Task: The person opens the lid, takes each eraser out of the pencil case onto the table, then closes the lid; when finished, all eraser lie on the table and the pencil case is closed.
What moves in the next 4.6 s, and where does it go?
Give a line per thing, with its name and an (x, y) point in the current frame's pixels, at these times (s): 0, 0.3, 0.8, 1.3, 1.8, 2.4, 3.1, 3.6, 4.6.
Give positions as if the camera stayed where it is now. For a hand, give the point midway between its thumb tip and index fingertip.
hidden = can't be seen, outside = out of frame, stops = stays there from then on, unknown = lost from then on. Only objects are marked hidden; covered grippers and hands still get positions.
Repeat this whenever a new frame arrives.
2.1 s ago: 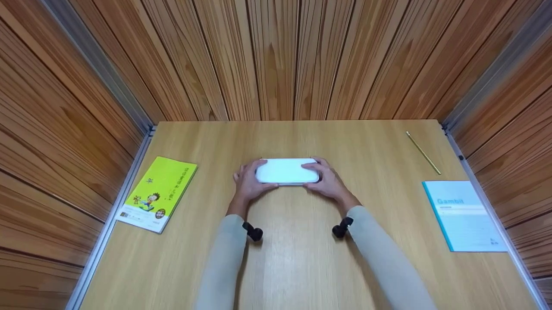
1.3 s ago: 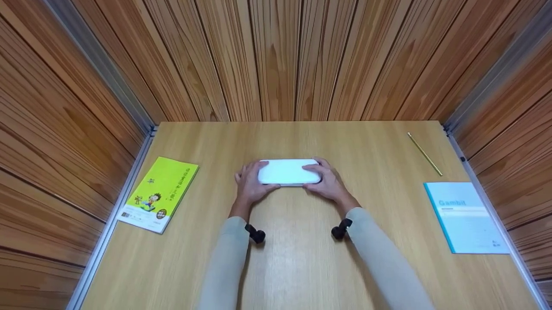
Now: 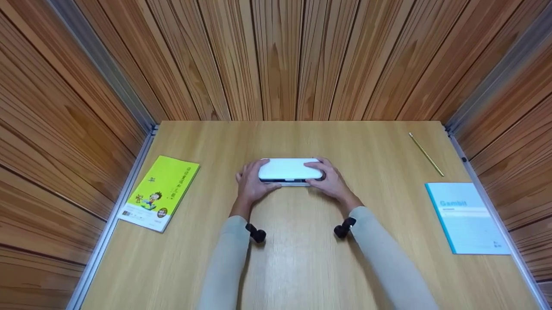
left hand: (280, 172) (279, 172) (276, 170) (275, 169) (272, 167) (272, 167) (272, 166) (271, 164) (267, 165)
right hand: (309, 173) (309, 172) (310, 166) (313, 161) (313, 155) (313, 149) (316, 147) (322, 152) (321, 166)

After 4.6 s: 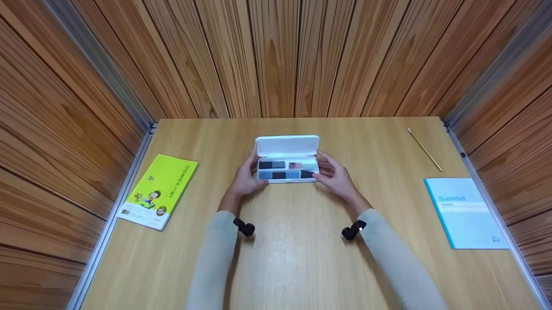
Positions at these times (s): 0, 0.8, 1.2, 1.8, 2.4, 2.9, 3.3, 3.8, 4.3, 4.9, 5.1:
right hand: (319, 163) (314, 162) (310, 164) (311, 165) (309, 167) (309, 169) (310, 169) (312, 164) (316, 162) stops

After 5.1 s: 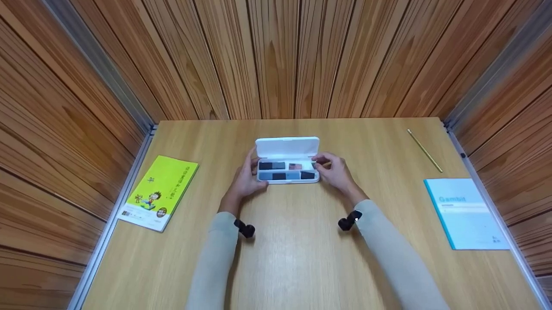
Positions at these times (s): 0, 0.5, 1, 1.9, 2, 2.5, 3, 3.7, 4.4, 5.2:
light green eraser: (314, 164) (330, 160) (353, 161) (368, 163) stops
right hand: (318, 162) (335, 157) (359, 157) (373, 162) (373, 163) (368, 161) (348, 164) (311, 164) (298, 166) (297, 166)

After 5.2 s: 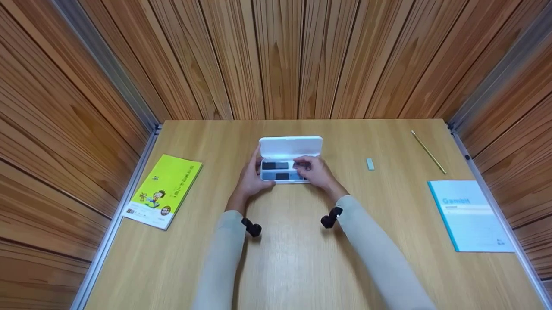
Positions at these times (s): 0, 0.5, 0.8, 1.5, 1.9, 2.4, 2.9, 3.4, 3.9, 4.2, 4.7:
pink eraser: (299, 165) (300, 165) (300, 164) (300, 158) (304, 156) (323, 154) (349, 152) (377, 155) (381, 161) stops
right hand: (299, 166) (300, 166) (301, 165) (304, 158) (308, 156) (326, 155) (353, 153) (380, 156) (386, 161) stops

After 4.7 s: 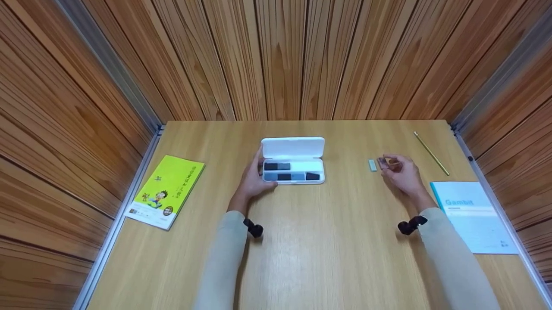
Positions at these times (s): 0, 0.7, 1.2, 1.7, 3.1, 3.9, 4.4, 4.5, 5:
right hand: (387, 164) (362, 169) (338, 168) (316, 166) (290, 168) (288, 169) (290, 167) stops

